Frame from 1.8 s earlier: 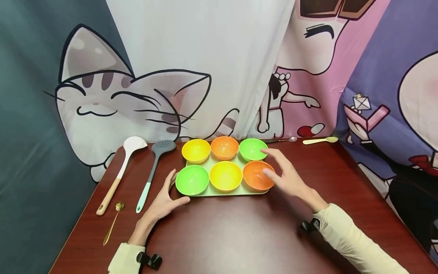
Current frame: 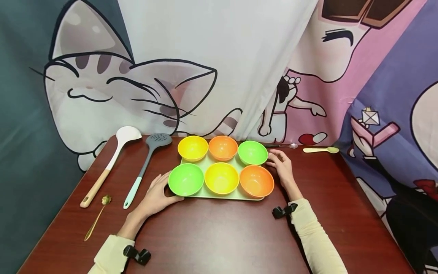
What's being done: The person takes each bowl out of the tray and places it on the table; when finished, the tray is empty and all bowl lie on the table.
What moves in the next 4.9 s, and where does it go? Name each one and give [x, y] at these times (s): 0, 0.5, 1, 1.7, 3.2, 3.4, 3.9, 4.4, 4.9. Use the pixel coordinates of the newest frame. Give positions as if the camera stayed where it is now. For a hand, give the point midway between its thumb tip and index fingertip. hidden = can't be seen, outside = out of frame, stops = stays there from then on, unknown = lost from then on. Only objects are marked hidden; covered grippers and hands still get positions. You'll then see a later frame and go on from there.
green bowl: [253, 153] [253, 153] [255, 152] [263, 152] [302, 158] [309, 158] [326, 162] [337, 164] [340, 165]
right hand: [270, 152] [265, 150] [268, 149] [278, 149] [319, 161] [326, 163] [343, 169] [353, 173] [357, 176]

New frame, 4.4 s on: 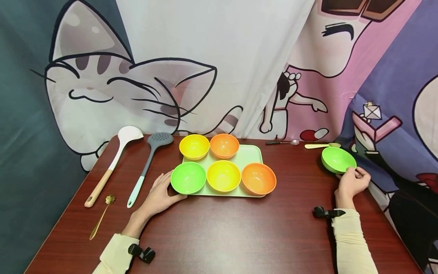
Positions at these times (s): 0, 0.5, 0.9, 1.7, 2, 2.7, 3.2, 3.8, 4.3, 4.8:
orange bowl: [224, 146] [224, 146] [224, 146] [224, 146] [224, 146] [224, 146] [224, 146] [224, 146] [228, 147] [232, 142]
right hand: [355, 169] [359, 171] [359, 171] [338, 164] [308, 147] [256, 137] [238, 129] [233, 140] [236, 140] [238, 132]

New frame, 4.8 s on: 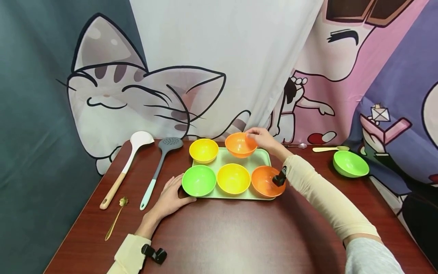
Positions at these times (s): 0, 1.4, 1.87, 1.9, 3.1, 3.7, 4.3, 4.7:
orange bowl: [241, 145] [270, 135] [286, 143] [286, 144] [315, 161] [321, 163] stops
right hand: [246, 135] [281, 131] [300, 143] [300, 144] [330, 167] [337, 170] stops

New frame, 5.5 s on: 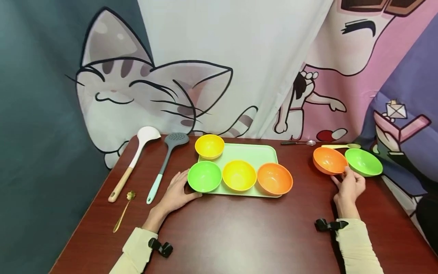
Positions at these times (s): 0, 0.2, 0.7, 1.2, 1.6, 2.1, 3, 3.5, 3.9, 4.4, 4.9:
right hand: [350, 169] [354, 173] [352, 162] [311, 138] [284, 129] [261, 127] [227, 130] [222, 135] [219, 141] [219, 143] [220, 136]

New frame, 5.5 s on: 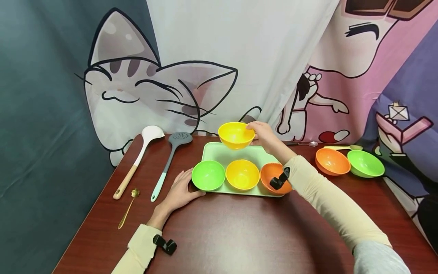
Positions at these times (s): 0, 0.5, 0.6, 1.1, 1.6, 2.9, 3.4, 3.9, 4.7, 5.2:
yellow bowl: [237, 135] [252, 134] [256, 134] [284, 136] [294, 145] [301, 158] stops
right hand: [245, 128] [263, 128] [268, 128] [300, 137] [305, 152] [313, 167] [315, 166] [317, 167] [312, 173] [296, 175]

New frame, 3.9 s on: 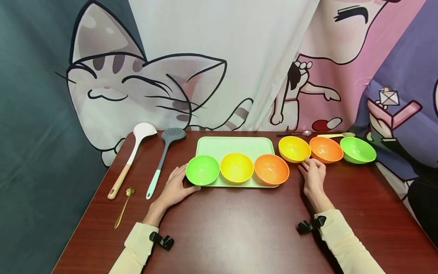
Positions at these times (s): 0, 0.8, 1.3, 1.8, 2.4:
right hand: [310, 158] [305, 163] [290, 166] [285, 166] [289, 166]

